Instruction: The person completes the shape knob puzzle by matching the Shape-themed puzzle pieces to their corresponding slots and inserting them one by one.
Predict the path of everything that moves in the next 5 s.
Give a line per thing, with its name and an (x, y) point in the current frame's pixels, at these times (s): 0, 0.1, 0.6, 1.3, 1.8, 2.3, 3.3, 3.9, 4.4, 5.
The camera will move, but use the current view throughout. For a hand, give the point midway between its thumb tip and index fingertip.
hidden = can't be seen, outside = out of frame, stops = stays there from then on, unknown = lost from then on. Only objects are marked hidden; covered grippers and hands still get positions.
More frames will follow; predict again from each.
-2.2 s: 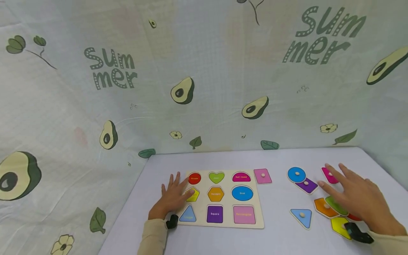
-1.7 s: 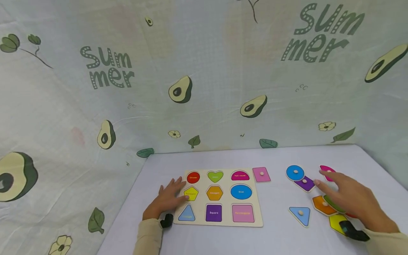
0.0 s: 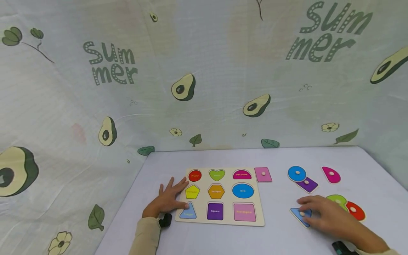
light blue triangle puzzle piece: (303, 215) (303, 215) (300, 214) (280, 200) (254, 200) (247, 199) (232, 195) (210, 201) (199, 209) (193, 211)
right hand: (304, 221) (304, 221) (303, 219) (281, 202) (255, 202) (249, 202) (232, 198) (210, 203) (198, 211) (192, 214)

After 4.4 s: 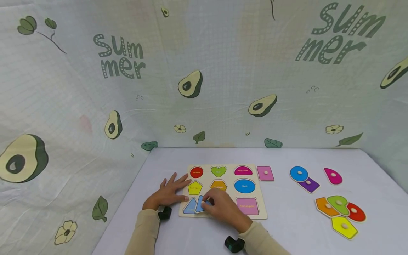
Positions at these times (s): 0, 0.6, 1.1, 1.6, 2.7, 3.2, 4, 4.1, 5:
light blue triangle puzzle piece: (201, 205) (195, 206) stops
right hand: (201, 207) (195, 209) (194, 209) (193, 208) (190, 211) (190, 211) (212, 198) (218, 195) (261, 185)

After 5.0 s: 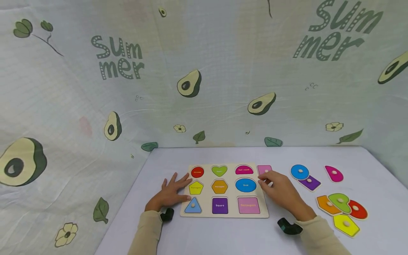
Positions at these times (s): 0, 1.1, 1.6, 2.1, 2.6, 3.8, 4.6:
purple square puzzle piece: (310, 183) (310, 183) (310, 183) (311, 183) (310, 183) (324, 182) (317, 178)
right hand: (262, 183) (306, 180) (317, 180) (316, 186) (315, 187) (332, 186) (325, 178)

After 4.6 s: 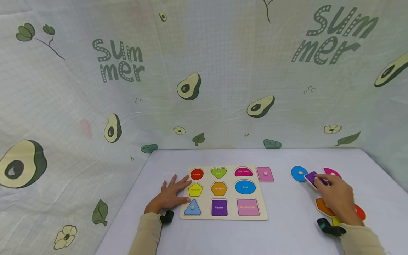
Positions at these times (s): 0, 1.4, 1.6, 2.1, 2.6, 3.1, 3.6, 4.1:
purple square puzzle piece: (316, 180) (302, 181) (301, 181) (292, 180) (283, 178) (274, 178) (258, 181) (247, 186)
right hand: (324, 180) (306, 181) (304, 182) (296, 179) (287, 178) (277, 178) (262, 180) (248, 186)

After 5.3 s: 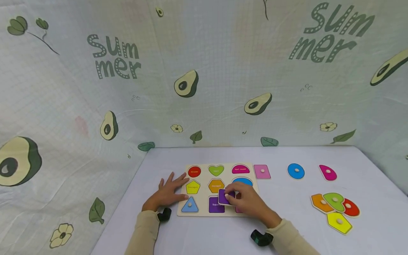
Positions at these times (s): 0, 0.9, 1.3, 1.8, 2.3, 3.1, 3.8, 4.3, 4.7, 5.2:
purple square puzzle piece: (226, 197) (218, 203) stops
right hand: (226, 199) (216, 205) (216, 206) (215, 206) (214, 205) (214, 206) (233, 188) (247, 180) (254, 177) (264, 173)

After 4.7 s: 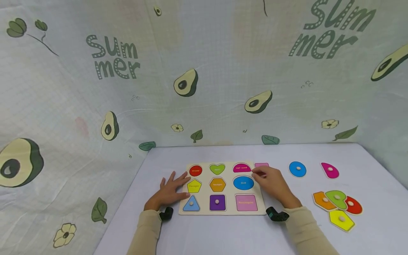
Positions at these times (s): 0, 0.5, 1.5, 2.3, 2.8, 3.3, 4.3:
pink rectangle puzzle piece: (263, 169) (263, 170) (264, 170) (264, 170) (267, 169) (267, 171) (266, 179)
right hand: (255, 176) (265, 172) (267, 172) (268, 171) (272, 168) (272, 170) (269, 178)

